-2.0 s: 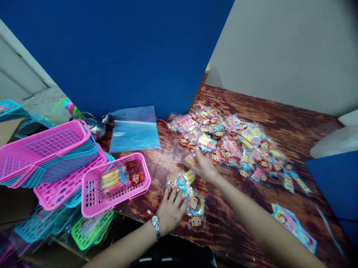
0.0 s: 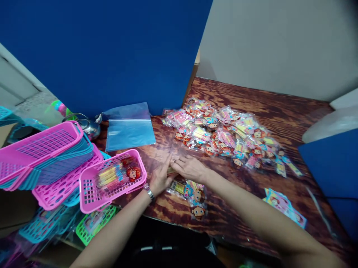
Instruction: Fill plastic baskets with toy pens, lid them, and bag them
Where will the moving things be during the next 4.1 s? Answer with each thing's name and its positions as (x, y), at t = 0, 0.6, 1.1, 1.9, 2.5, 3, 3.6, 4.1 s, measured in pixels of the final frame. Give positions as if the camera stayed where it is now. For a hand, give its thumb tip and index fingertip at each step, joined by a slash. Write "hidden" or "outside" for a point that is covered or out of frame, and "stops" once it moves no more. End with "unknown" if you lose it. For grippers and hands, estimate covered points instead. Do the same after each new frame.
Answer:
bundle of wrapped yellow doll pens: (178, 169) (175, 163) (176, 168) (169, 185) (181, 203) (182, 205) (181, 201) (179, 200)
small bunch of wrapped doll pens: (192, 195) (195, 185) (189, 189) (203, 190) (191, 147) (185, 168) (182, 168) (174, 184)
left hand: (175, 173)/(173, 157) (172, 171)/(169, 161) (170, 177)/(167, 168) (165, 192)/(163, 182) (174, 209)/(179, 198) (170, 210)/(175, 195) (174, 205)/(177, 198) (172, 203)/(175, 197)
right hand: (177, 168)/(173, 165) (182, 199)/(182, 193) (190, 196)/(185, 179) (199, 192)/(195, 186) (184, 152)/(189, 149) (188, 175)/(183, 168) (183, 174)/(182, 166) (178, 194)/(167, 176)

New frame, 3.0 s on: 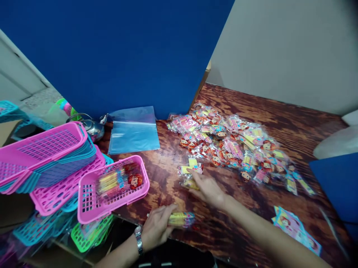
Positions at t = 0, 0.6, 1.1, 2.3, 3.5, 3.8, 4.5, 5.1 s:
bundle of wrapped yellow doll pens: (185, 220) (184, 215) (182, 213) (181, 205) (119, 188) stops
small bunch of wrapped doll pens: (191, 179) (187, 178) (180, 196) hidden hidden hidden hidden hidden
left hand: (172, 224)/(178, 207) (177, 219)/(180, 211) (174, 216)/(177, 209) (176, 222)/(173, 200) (91, 220)/(93, 219) (95, 218)/(98, 215) (98, 213)/(103, 205) (100, 217)/(100, 208)
right hand: (192, 186)/(186, 177) (187, 184)/(185, 175) (181, 207)/(170, 185) (188, 205)/(172, 190) (118, 205)/(110, 189) (118, 199)/(106, 188) (112, 201)/(97, 197) (188, 145)/(189, 136)

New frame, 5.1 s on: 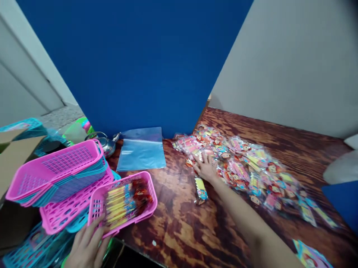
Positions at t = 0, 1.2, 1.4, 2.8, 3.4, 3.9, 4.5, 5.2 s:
bundle of pink and yellow doll pens: (202, 161) (198, 188) (198, 191) (201, 202) (205, 208) (201, 208) (196, 212) (194, 236)
left hand: (109, 236)/(109, 227) (190, 221)/(194, 208) (188, 217)/(190, 207) (195, 197)/(192, 187) (192, 198)/(193, 187) (188, 195)/(187, 186) (189, 201)/(189, 195) (176, 217)/(174, 212)
right hand: (195, 163)/(195, 154) (201, 185)/(199, 175) (197, 183)/(194, 173) (201, 198)/(199, 189) (206, 204)/(199, 194) (201, 202)/(202, 194) (190, 205)/(190, 191) (203, 188)/(203, 184)

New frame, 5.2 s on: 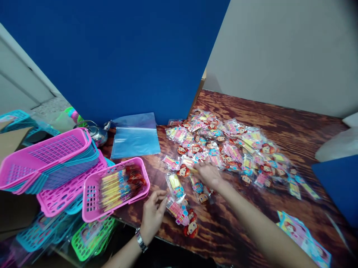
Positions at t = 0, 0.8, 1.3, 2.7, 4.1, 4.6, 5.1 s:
bundle of pink and yellow doll pens: (182, 215) (182, 215) (182, 215) (181, 225) (182, 221) (181, 227) (179, 220)
few wrapped yellow doll pens: (189, 164) (192, 164) (186, 193) (173, 189) (173, 167) (184, 192) (177, 195)
left hand: (168, 198)/(166, 194) (167, 197)/(165, 194) (166, 196)/(163, 192) (168, 227)/(175, 209) (169, 226)/(174, 208) (167, 229)/(178, 216) (170, 224)/(177, 211)
right hand: (196, 171)/(197, 168) (186, 164)/(189, 163) (181, 199)/(184, 196) (174, 193)/(170, 178) (172, 169)/(171, 164) (184, 197)/(184, 189) (177, 203)/(168, 183)

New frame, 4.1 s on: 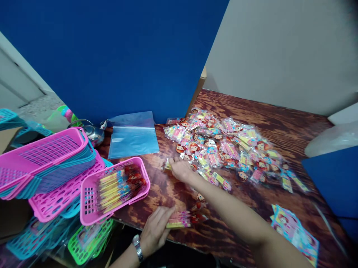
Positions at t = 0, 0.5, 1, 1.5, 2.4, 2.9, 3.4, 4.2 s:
bundle of pink and yellow doll pens: (183, 220) (183, 225) (181, 218) (179, 216) (174, 211) (141, 174) (97, 172) (120, 182)
few wrapped yellow doll pens: (172, 166) (183, 190) (177, 194) (176, 204) hidden hidden hidden hidden
left hand: (169, 225)/(175, 207) (168, 228)/(179, 214) (170, 223)/(177, 209) (169, 220)/(174, 209) (174, 218)/(166, 192) (149, 206)/(138, 181) (108, 177)/(106, 164) (112, 194)/(123, 166)
right hand: (171, 168)/(169, 162) (184, 195)/(183, 187) (177, 202)/(168, 182) (178, 207)/(169, 199) (185, 215)/(171, 199) (147, 178)/(145, 156) (114, 193)/(107, 157) (144, 187)/(145, 160)

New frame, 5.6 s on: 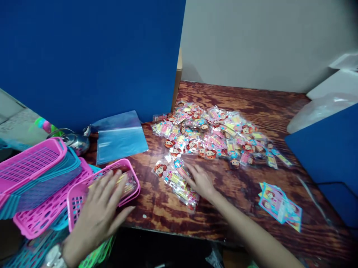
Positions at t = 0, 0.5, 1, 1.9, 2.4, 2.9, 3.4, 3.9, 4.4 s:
handful of wrapped cartoon doll pens: (180, 170) (179, 162) (177, 164) (191, 175) (202, 158) (177, 176) (182, 181) (183, 183) (215, 160)
wrapped red-haired doll pen: (171, 177) (171, 177) (165, 181) (180, 201) (168, 184) (168, 173) (175, 175) (175, 180) hidden
left hand: (131, 208)/(130, 181) (183, 207)/(184, 189) (184, 208)/(184, 189) (183, 207)/(183, 185) (163, 186)/(165, 181) (184, 208)/(184, 191) (181, 187)/(182, 186) (183, 196)/(182, 189) (204, 186)/(206, 185)
right hand: (183, 176)/(182, 166) (183, 165)/(183, 160) (176, 170)/(176, 169) (195, 185)/(190, 180) (195, 172)/(195, 168) (177, 188)/(180, 178) (185, 193)/(183, 175) (187, 191)/(185, 183) (211, 167)/(213, 160)

